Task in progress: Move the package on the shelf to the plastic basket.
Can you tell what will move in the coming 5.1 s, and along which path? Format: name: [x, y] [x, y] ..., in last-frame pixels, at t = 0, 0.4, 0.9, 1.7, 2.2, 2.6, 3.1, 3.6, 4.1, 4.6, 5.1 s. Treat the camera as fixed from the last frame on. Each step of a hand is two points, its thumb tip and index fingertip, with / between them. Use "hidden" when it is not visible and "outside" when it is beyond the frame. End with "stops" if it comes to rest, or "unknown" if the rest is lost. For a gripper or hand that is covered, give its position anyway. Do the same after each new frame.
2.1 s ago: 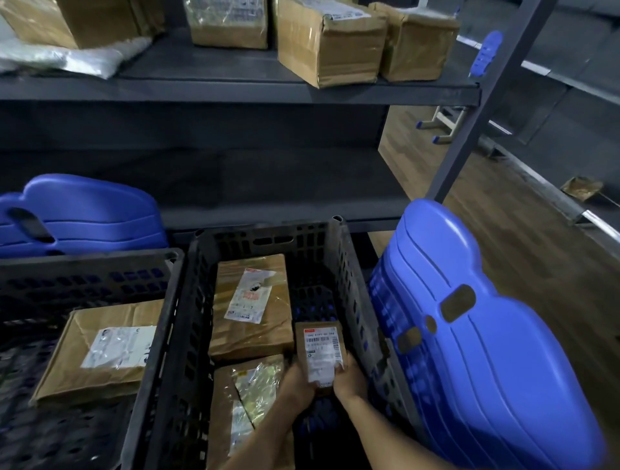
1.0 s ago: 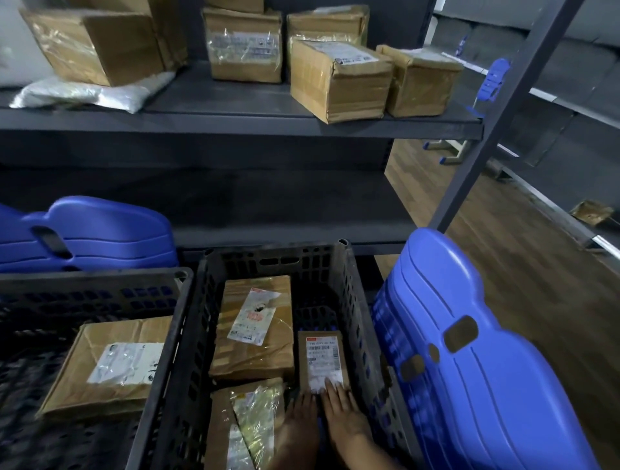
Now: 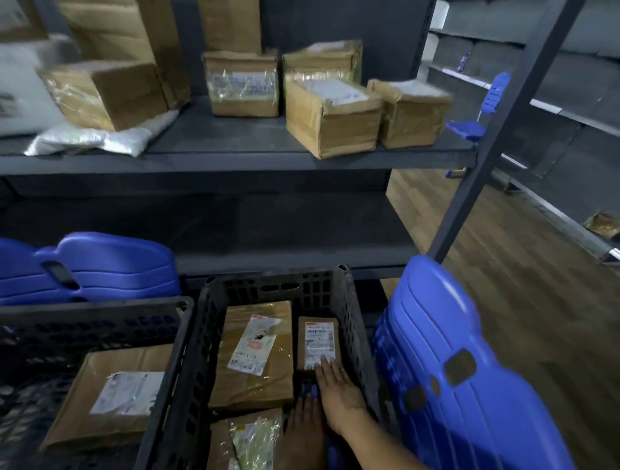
cardboard box with blue-corner label: [332, 116] [332, 116] [332, 116] [332, 116] [327, 106] [297, 68] [164, 56] outside [3, 210] outside outside
left hand: [310, 415]/[308, 406] [294, 378]/[288, 339] [285, 223]/[275, 165] [321, 86]/[300, 99] [317, 96]/[303, 97] [279, 74]/[251, 50] [118, 79]/[90, 14] outside outside outside outside
right hand: [329, 386]/[319, 356] [338, 372]/[318, 330] [360, 225]/[352, 179] [350, 90]/[361, 77] [345, 94]/[345, 96] [320, 81]/[324, 63] [203, 95]/[227, 58] [14, 153]/[82, 123] [26, 242]/[82, 209] outside/[35, 263] outside

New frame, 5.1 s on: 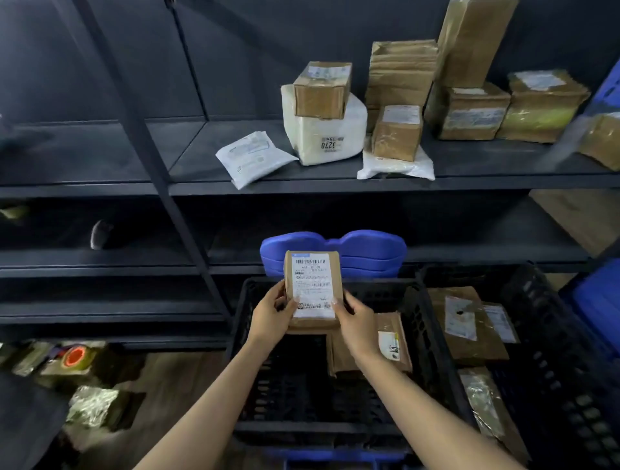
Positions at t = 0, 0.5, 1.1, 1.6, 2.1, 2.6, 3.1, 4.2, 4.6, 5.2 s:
cardboard box with blue-corner label: [313, 289] [292, 328] [304, 339] stops
cardboard box labeled 247-247-A02-060: [397, 131] [397, 131] [397, 131] [397, 131] [397, 131] [397, 131] [397, 131] [400, 130] [397, 133] [424, 115]
left hand: [296, 298]/[287, 279] [278, 332]/[277, 324] [292, 348]/[293, 338] [296, 348]/[292, 336] [291, 371]/[297, 341] [290, 338]/[288, 305] [325, 249]/[320, 212] [396, 114]/[380, 99] [398, 118]/[388, 118] [415, 123]/[401, 99]
right hand: [333, 297]/[340, 285] [306, 333]/[312, 326] [315, 350]/[314, 344] [314, 347]/[318, 326] [314, 359]/[309, 341] [325, 340]/[316, 310] [376, 254]/[379, 225] [417, 110]/[417, 113] [408, 115]/[403, 127] [448, 110]/[451, 91]

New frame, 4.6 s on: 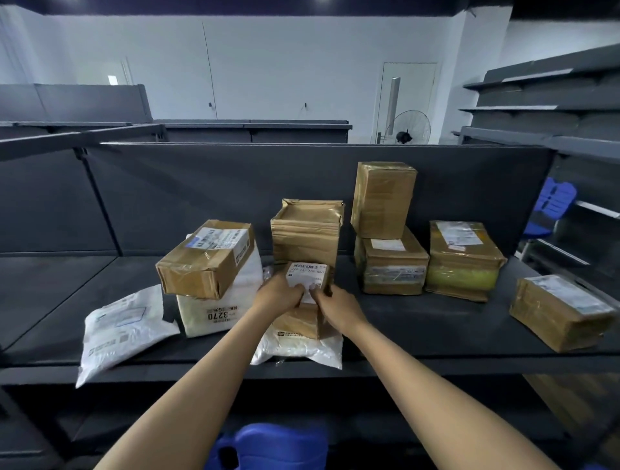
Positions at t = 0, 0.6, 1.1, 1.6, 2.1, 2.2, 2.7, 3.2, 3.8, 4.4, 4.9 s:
cardboard box labeled 247-247-A02-060: [306, 295] [317, 297] [294, 354] outside outside outside outside outside outside outside outside
left hand: [300, 285]/[294, 279] [298, 316]/[285, 282] [272, 392]/[256, 342] outside outside outside outside outside outside outside outside
right hand: [310, 283]/[312, 289] [334, 304]/[343, 275] [321, 373]/[332, 330] outside/[197, 463] outside outside outside outside outside outside outside

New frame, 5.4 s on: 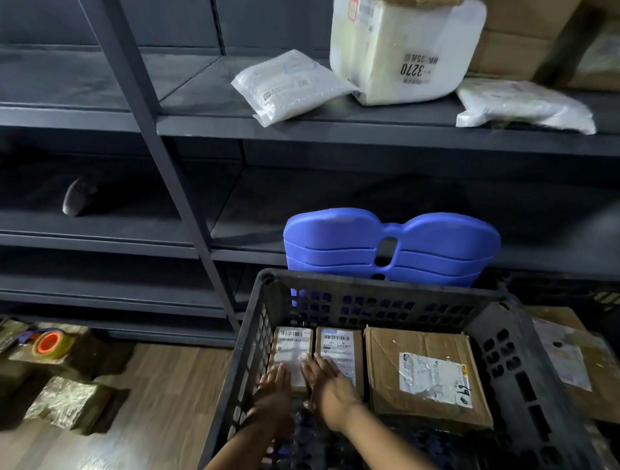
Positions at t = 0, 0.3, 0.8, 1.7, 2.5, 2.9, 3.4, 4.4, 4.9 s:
left hand: [298, 374]/[278, 355] [294, 404]/[286, 356] [336, 325]/[329, 260] [606, 128]/[591, 43] [437, 10]/outside [397, 31]/outside outside outside outside
right hand: [311, 391]/[304, 357] [336, 397]/[330, 353] [398, 331]/[400, 274] outside outside [439, 18]/outside [556, 34]/outside outside outside

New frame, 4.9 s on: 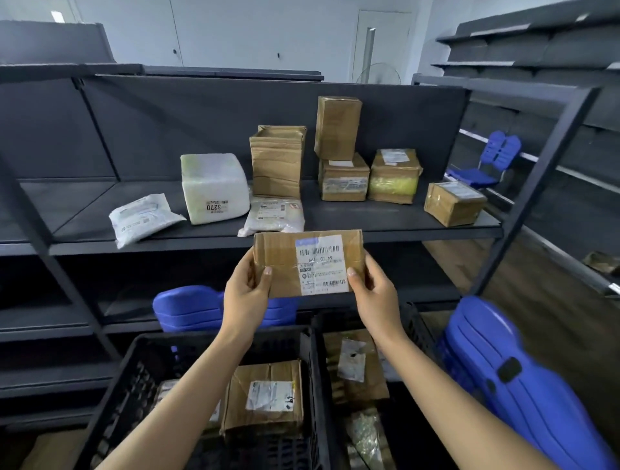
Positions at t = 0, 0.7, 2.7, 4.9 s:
long taped cardboard box: [309, 263] [375, 301] hidden hidden
left hand: [268, 269]/[267, 247] [336, 299]/[330, 279] unknown
right hand: [350, 269]/[355, 249] [422, 311]/[422, 292] unknown

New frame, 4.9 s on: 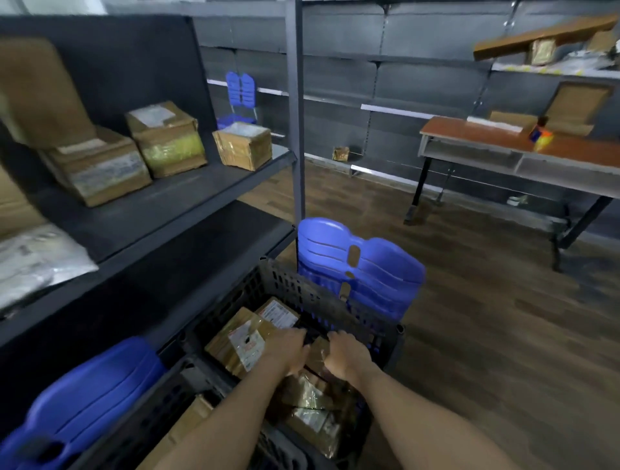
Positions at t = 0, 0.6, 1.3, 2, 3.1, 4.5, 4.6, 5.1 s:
squat cardboard box with white label: [242, 145] [242, 145] [242, 145] [242, 145] [251, 136] [222, 219] [222, 231] [230, 273]

